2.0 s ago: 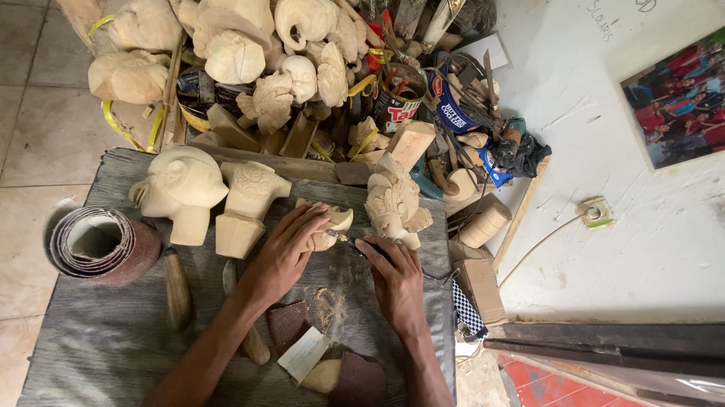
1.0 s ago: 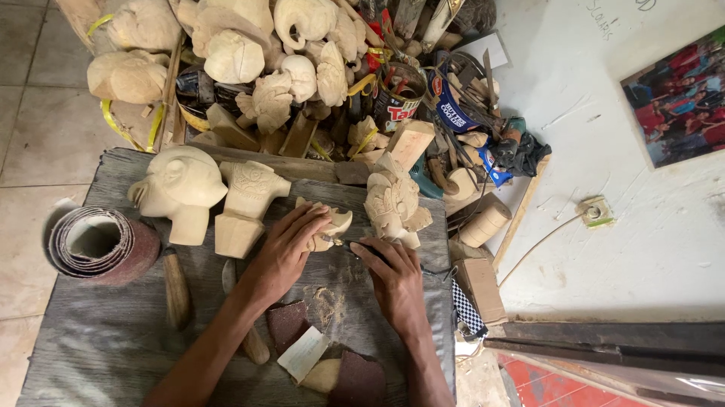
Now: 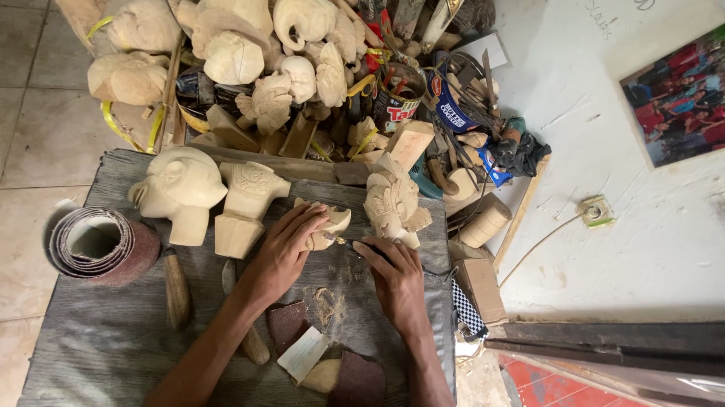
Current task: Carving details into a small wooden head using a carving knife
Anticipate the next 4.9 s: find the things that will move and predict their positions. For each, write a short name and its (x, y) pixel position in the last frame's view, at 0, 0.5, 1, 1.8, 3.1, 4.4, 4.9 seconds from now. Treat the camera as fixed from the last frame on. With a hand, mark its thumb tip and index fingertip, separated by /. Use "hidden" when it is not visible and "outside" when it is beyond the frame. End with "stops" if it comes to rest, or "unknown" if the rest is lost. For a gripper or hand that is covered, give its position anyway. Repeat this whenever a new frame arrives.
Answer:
left hand: (308, 246)/(330, 218) (310, 250)/(328, 219) (310, 250)/(321, 215) (313, 251)/(325, 219) (315, 250)/(324, 218) (311, 248)/(316, 208) (314, 248)/(319, 211)
right hand: (371, 260)/(355, 246) (372, 256)/(360, 243) (368, 257)/(358, 240) (362, 259)/(354, 243) (363, 259)/(354, 241) (352, 266)/(345, 250) (353, 266)/(347, 251)

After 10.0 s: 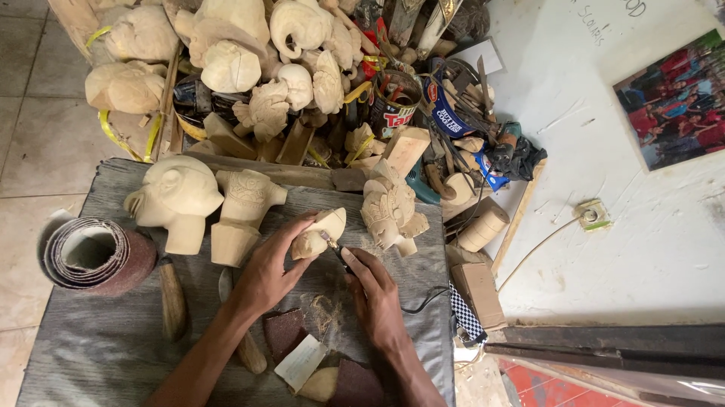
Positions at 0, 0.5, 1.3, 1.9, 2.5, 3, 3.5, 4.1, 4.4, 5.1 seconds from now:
small carved wooden head: (319, 233) (322, 230) (318, 228) (320, 229) (314, 228) (313, 228) (316, 229) (319, 229) (317, 228) (316, 192)
black corded rotary carving tool: (343, 258) (340, 258) (338, 259) (344, 255) (342, 256) (338, 262) (339, 258) (337, 258) (346, 259) (370, 214)
left hand: (314, 256)/(313, 219) (305, 250)/(317, 222) (298, 247)/(315, 219) (306, 250)/(314, 218) (315, 256)/(306, 214) (315, 256)/(303, 214) (315, 257)/(306, 218) (316, 255)/(310, 217) (318, 253)/(305, 215) (326, 221)/(309, 164)
right hand: (348, 275)/(343, 251) (346, 276)/(341, 252) (344, 275)/(339, 252) (349, 272)/(345, 248) (348, 275)/(344, 251) (343, 279)/(339, 254) (345, 276)/(341, 253) (342, 274)/(339, 253) (346, 266)/(338, 242) (366, 225)/(355, 191)

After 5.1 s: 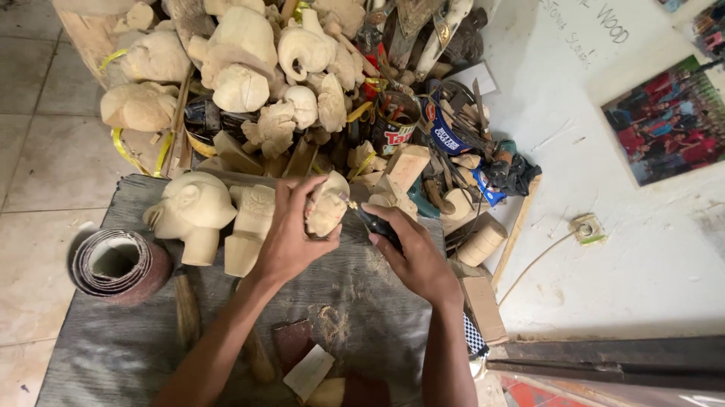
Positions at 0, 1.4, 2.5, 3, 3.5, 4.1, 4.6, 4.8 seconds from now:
left hand: (335, 234)/(319, 180) (343, 237)/(337, 193) stops
right hand: (374, 236)/(364, 205) (375, 238)/(355, 214) (381, 245)/(360, 221) (378, 240)/(361, 214) (378, 241)/(359, 214) (378, 238)/(365, 214) (377, 248)/(360, 225) (375, 246)/(359, 222)

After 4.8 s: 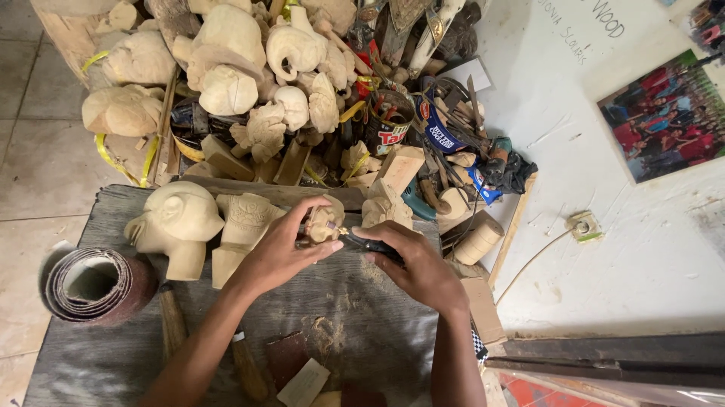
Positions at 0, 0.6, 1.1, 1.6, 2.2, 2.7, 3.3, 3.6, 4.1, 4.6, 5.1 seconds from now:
left hand: (337, 247)/(329, 198) (325, 255)/(323, 207) (328, 260)/(328, 206) (330, 252)/(330, 205) (327, 251)/(329, 202) (329, 252)/(332, 203) (333, 257)/(333, 209) (336, 264)/(335, 212) (335, 261)/(336, 209) (334, 260)/(335, 207) (330, 254)/(335, 203)

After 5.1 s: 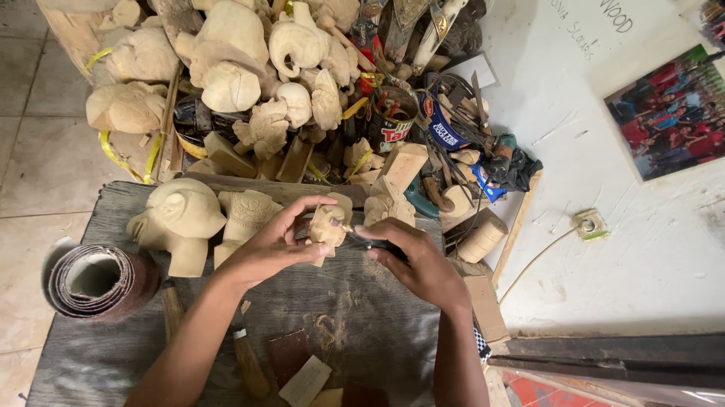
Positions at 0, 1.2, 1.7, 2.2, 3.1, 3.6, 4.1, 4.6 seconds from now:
left hand: (330, 253)/(336, 202) (328, 249)/(334, 197) (324, 235)/(333, 189) (322, 228)/(334, 187) (325, 251)/(324, 196) (327, 260)/(334, 205) (320, 261)/(325, 213) (324, 258)/(327, 217)

